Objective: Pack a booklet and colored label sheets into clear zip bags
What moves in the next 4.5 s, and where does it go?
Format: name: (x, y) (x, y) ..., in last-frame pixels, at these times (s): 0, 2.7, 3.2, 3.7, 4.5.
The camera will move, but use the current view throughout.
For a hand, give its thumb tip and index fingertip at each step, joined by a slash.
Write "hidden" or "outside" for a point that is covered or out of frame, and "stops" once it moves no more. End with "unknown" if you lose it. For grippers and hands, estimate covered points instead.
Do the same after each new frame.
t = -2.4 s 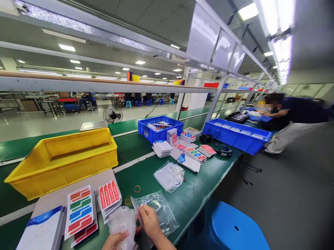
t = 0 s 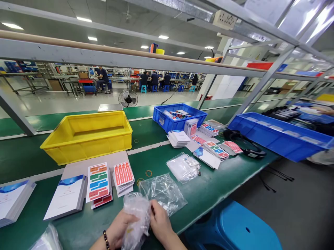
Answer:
crumpled wad of clear plastic: (136, 218) (119, 113) (99, 134) stops
stack of clear zip bags: (47, 240) (47, 240) outside outside outside
right hand: (150, 207)/(147, 210) (96, 111)/(101, 108) outside/(58, 249) outside outside

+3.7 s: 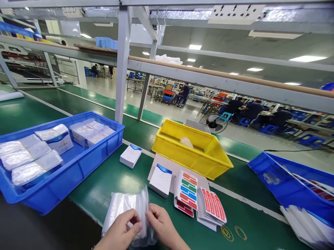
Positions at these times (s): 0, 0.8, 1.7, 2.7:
stack of clear zip bags: (128, 217) (132, 216) (132, 210) (131, 212)
clear outer wrapper of the zip bag pack: (128, 217) (135, 215) (137, 209) (136, 211)
left hand: (140, 222)/(139, 224) (154, 218)/(150, 221) (155, 213)/(156, 221) (154, 219)/(151, 225)
right hand: (145, 210)/(153, 222) (152, 229)/(154, 222) (156, 247)/(151, 236) (155, 231)/(155, 235)

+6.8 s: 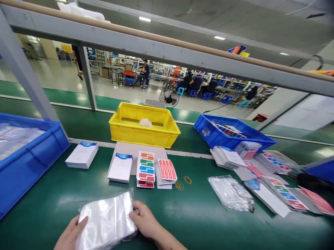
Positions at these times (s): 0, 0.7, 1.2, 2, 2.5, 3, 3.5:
stack of clear zip bags: (107, 221) (105, 229) (110, 225) (111, 225) (109, 219) (114, 212) (117, 220)
clear outer wrapper of the zip bag pack: (107, 219) (105, 229) (111, 223) (110, 224) (103, 219) (88, 218) (85, 228)
left hand: (89, 216)/(89, 214) (96, 231)/(100, 214) (94, 229)/(96, 213) (83, 215)/(86, 222) (67, 213)/(77, 211) (53, 211)/(60, 211) (59, 207)/(62, 215)
right hand: (126, 214)/(130, 215) (122, 216)/(123, 219) (139, 226)/(127, 210) (132, 220)/(125, 211) (122, 216)/(119, 211) (126, 213)/(124, 203) (131, 213)/(129, 209)

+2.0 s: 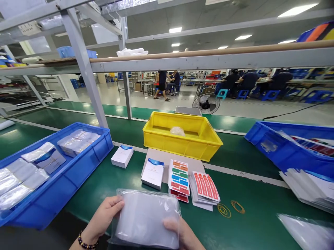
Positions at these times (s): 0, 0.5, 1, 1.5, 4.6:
stack of clear zip bags: (147, 219) (146, 214) (149, 209) (151, 219) (129, 209)
clear outer wrapper of the zip bag pack: (146, 218) (141, 211) (130, 206) (127, 214) (127, 203)
left hand: (127, 201)/(128, 209) (116, 196)/(122, 198) (108, 192)/(111, 194) (111, 190)/(112, 197) (123, 193)/(132, 192)
right hand: (166, 223)/(158, 212) (157, 215)/(154, 210) (160, 214)/(158, 205) (165, 217)/(162, 213) (140, 230)/(134, 222)

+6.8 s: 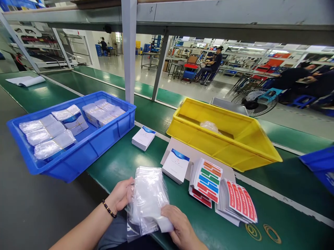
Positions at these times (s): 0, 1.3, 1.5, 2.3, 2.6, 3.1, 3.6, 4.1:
stack of clear zip bags: (150, 197) (151, 195) (152, 196) (148, 210) (148, 203) (125, 200) (126, 211) (169, 210)
clear outer wrapper of the zip bag pack: (144, 207) (131, 193) (131, 193) (131, 193) (131, 193) (145, 212) (144, 216) hidden
left hand: (135, 178)/(141, 182) (138, 224)/(143, 219) (142, 227)/(152, 217) (119, 208)/(132, 226) (137, 232)/(144, 237) (122, 211)/(130, 214) (126, 219)/(130, 212) (154, 208)/(156, 202)
right hand: (168, 222)/(160, 218) (165, 214)/(158, 204) (158, 221)/(156, 205) (160, 192)/(154, 195) (149, 183)/(148, 181) (136, 191)/(138, 169) (139, 194)/(137, 185) (184, 219)/(187, 210)

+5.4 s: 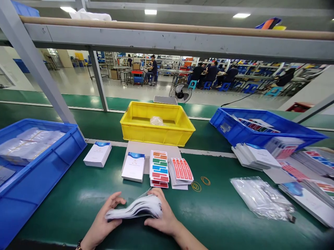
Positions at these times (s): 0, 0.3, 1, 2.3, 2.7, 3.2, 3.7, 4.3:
stack of clear zip bags: (136, 208) (136, 206) (138, 209) (141, 207) (141, 207) (145, 207) stops
left hand: (122, 216)/(121, 194) (123, 215)/(126, 211) (123, 214)/(127, 212) (128, 215)/(128, 199) (128, 215)/(127, 197) (129, 216)/(129, 198) (131, 218)/(132, 205) (133, 217)/(136, 215)
right hand: (145, 223)/(150, 192) (146, 219)/(146, 194) (148, 212)/(148, 204) (160, 208)/(157, 208) (163, 204)/(160, 207) (169, 204)/(167, 207) (165, 208)/(160, 210) (210, 209)/(208, 214)

